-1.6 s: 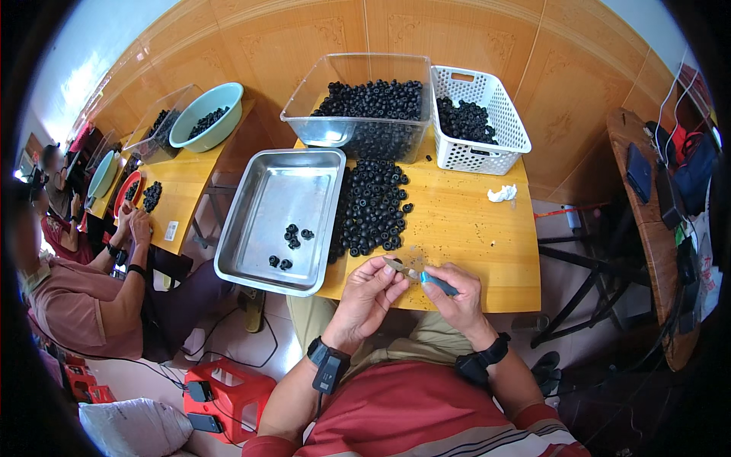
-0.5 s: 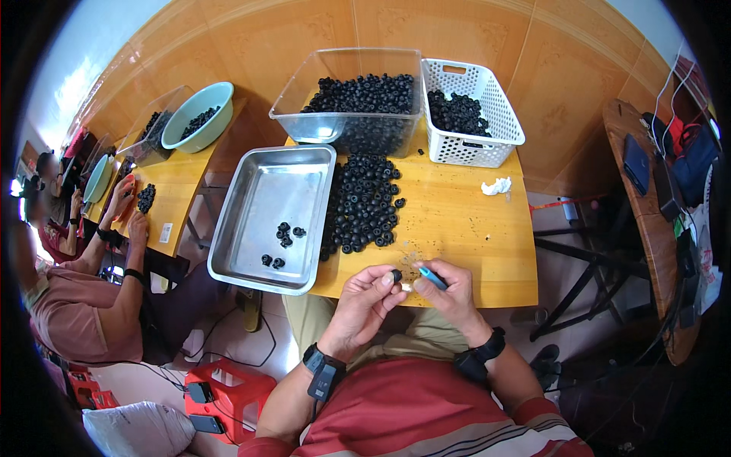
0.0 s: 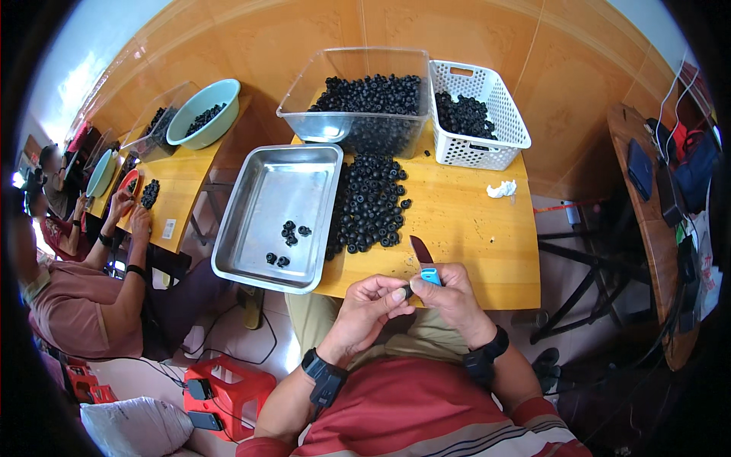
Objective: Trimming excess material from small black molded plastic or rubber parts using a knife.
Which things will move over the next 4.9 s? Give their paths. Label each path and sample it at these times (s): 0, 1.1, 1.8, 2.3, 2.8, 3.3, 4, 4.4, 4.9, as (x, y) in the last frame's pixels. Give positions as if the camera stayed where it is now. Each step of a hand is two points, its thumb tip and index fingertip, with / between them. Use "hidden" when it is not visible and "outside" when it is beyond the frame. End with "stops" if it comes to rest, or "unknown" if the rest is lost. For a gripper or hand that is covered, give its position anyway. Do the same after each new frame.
knife with blue handle: (427, 266) (518, 229) (475, 240) (470, 243) (462, 248) (457, 250) (456, 253) (454, 255) (445, 257)
small black molded part: (407, 290) (289, 249) stops
left hand: (396, 293)/(403, 284) (281, 324)/(275, 319) (304, 335)/(318, 337) (315, 359)/(321, 361) (327, 373)/(326, 372) (333, 366)/(327, 362) (323, 368)/(314, 361) (290, 327)/(286, 320) (349, 346)/(347, 329)
right hand: (413, 283)/(411, 290) (503, 232)/(499, 224) (466, 253)/(466, 249) (462, 255)/(461, 249) (458, 257)/(459, 253) (455, 259)/(458, 259) (452, 261)/(456, 260) (449, 264)/(451, 257) (444, 265)/(445, 258)

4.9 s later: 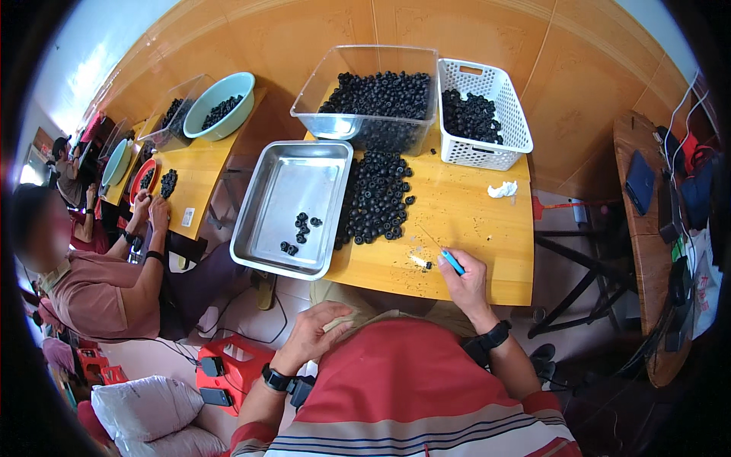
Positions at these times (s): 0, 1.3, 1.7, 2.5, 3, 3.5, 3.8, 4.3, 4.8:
knife with blue handle: (443, 251) (443, 248) (446, 246) (435, 248) (424, 244) (422, 247) (411, 262) (411, 269) (416, 262)
small black molded part: hidden hidden hidden (391, 244) (405, 259) (397, 257) (388, 255) (391, 261) (397, 270)
left hand: (351, 327)/(350, 312) (393, 244)/(393, 240) (403, 249)/(408, 236) (382, 237)/(387, 233) (397, 255)/(404, 251) (389, 256)/(397, 250) (384, 255)/(389, 249) (383, 260)/(390, 254) (386, 267)/(393, 262)
right hand: (441, 259)/(443, 252) (443, 256)/(443, 252) (446, 255)/(445, 253) (426, 258)/(428, 255) (413, 255)/(411, 260) (418, 258)/(415, 256) (411, 271)/(415, 257) (409, 277)/(416, 261) (414, 272)/(416, 260)

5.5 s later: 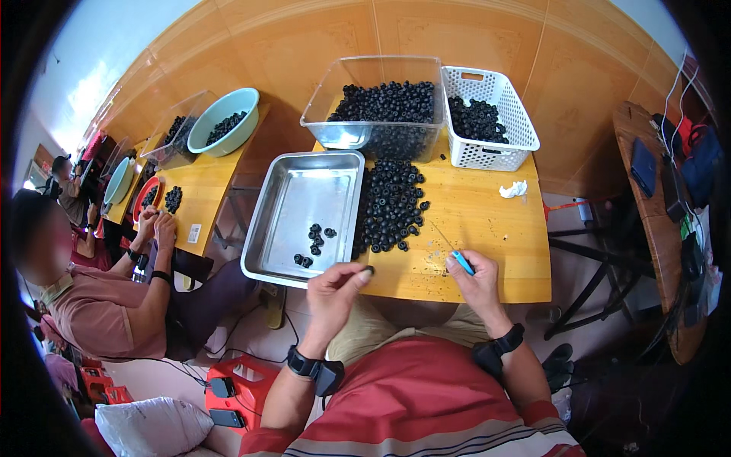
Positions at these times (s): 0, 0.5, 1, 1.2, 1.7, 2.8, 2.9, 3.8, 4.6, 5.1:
knife with blue handle: (455, 251) (454, 254) (452, 257) (451, 256) (450, 259) (438, 268) (438, 268) (451, 255) (446, 261) (446, 258)
small black molded part: (369, 271) (326, 246) stops
small black molded part: hidden hidden (414, 250) (425, 256) (422, 257) (420, 255) (420, 255) (423, 267) (380, 271) (295, 260)
left hand: (364, 274)/(365, 268) (380, 258)/(385, 249) (397, 257)/(405, 247) (415, 265)/(416, 252) (416, 261)/(416, 252) (408, 258)/(409, 251) (408, 259)/(409, 251) (409, 265)/(414, 258) (370, 271)/(371, 261) (360, 256)/(362, 248)
right hand: (447, 261)/(448, 262) (449, 261)/(450, 263) (448, 264)/(450, 262) (448, 263)/(450, 265) (446, 265)/(449, 263) (440, 276)/(443, 263) (439, 277)/(443, 264) (445, 269)/(449, 258) stops

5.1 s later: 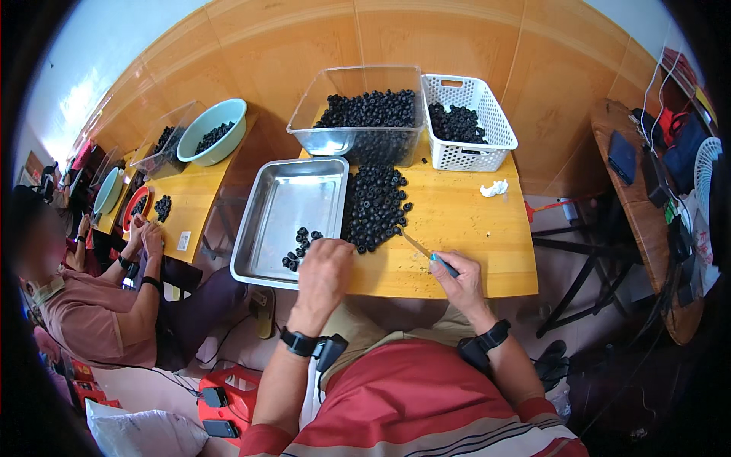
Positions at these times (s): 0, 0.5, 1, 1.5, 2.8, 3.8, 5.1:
small black molded part: hidden hidden (385, 251) (398, 257) (401, 254) (399, 261) (306, 244)
left hand: (347, 256)/(348, 249) (375, 255)/(368, 252) (383, 259)/(379, 255) (395, 259)/(396, 248) (392, 259)/(397, 252) (391, 263)/(397, 256) (310, 251)/(308, 241)
right hand: (431, 265)/(433, 256) (431, 264)/(432, 256) (432, 265)/(433, 256) (431, 265)/(433, 257) (424, 276)/(429, 263) (422, 277)/(428, 264) (427, 269)/(439, 284)

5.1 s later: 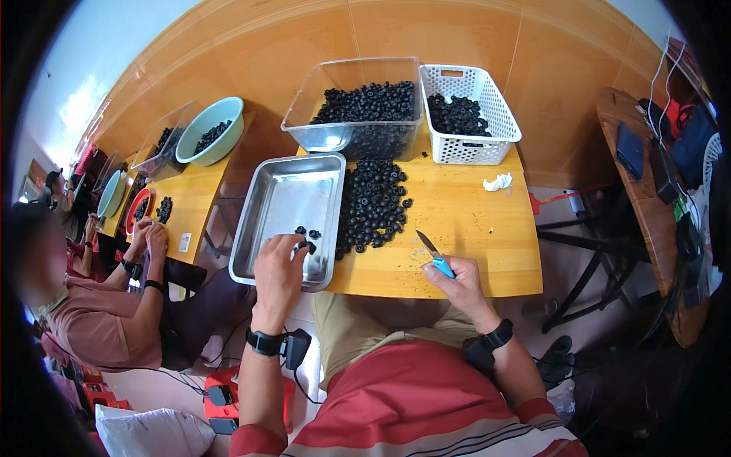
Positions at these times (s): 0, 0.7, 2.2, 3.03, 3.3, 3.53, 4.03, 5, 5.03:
knife with blue handle: (435, 255) (434, 258) (422, 268) (422, 264) (423, 264) (418, 271) (414, 277) (415, 270) (415, 271)
small black molded part: (302, 244) (290, 255) stops
small black molded part: hidden hidden (391, 260) (391, 272) (385, 268) (389, 270) (389, 271) (404, 288) (403, 288)
left hand: (306, 252)/(304, 242) (355, 264)/(359, 254) (385, 265)/(389, 253) (383, 274)/(389, 266) (379, 273)/(384, 264) (381, 273)/(386, 265) (381, 275)/(387, 266) (395, 288)/(400, 282) (396, 290)/(400, 284)
right hand: (426, 268)/(439, 284) (426, 272)/(432, 281) (425, 274)/(420, 265) (419, 274)/(422, 263) (425, 272)/(426, 261) (419, 281)/(420, 268) (414, 287)/(417, 272) (405, 286)/(402, 282) (406, 287)/(403, 284)

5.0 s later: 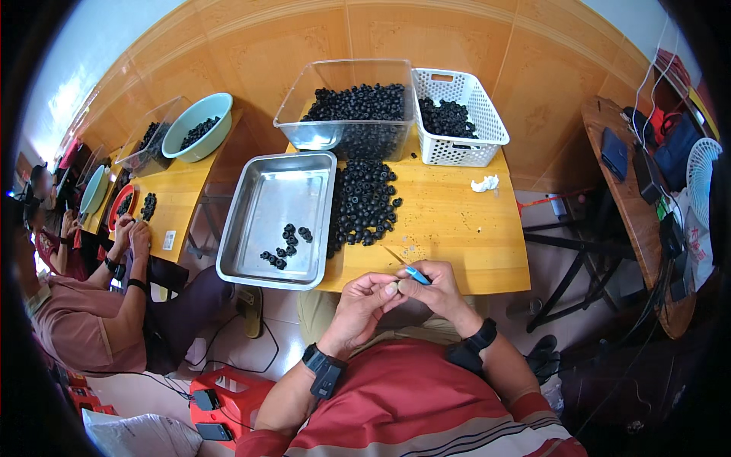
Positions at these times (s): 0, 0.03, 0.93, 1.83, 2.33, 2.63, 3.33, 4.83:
knife with blue handle: (408, 267) (408, 268) (434, 245) (422, 256) (409, 267) (407, 269) (408, 264) (420, 263)
small black molded part: (397, 284) (397, 284) hidden (299, 256) stops
small black molded part: hidden hidden hidden (386, 255) (386, 254) (385, 259) (381, 271) (353, 253)
left hand: (388, 285)/(393, 279) (389, 287)/(393, 281) (339, 253)/(341, 245) (385, 261)/(385, 250) (379, 260)/(381, 252) (378, 262)/(379, 256) (374, 273)/(375, 268) (349, 262)/(345, 256)
right hand: (398, 283)/(395, 279) (399, 284)/(395, 281) (424, 254)/(425, 262) (418, 262)/(418, 259) (411, 275)/(412, 263) (409, 277)/(412, 264) (407, 276)/(410, 263) (414, 274)/(416, 276)

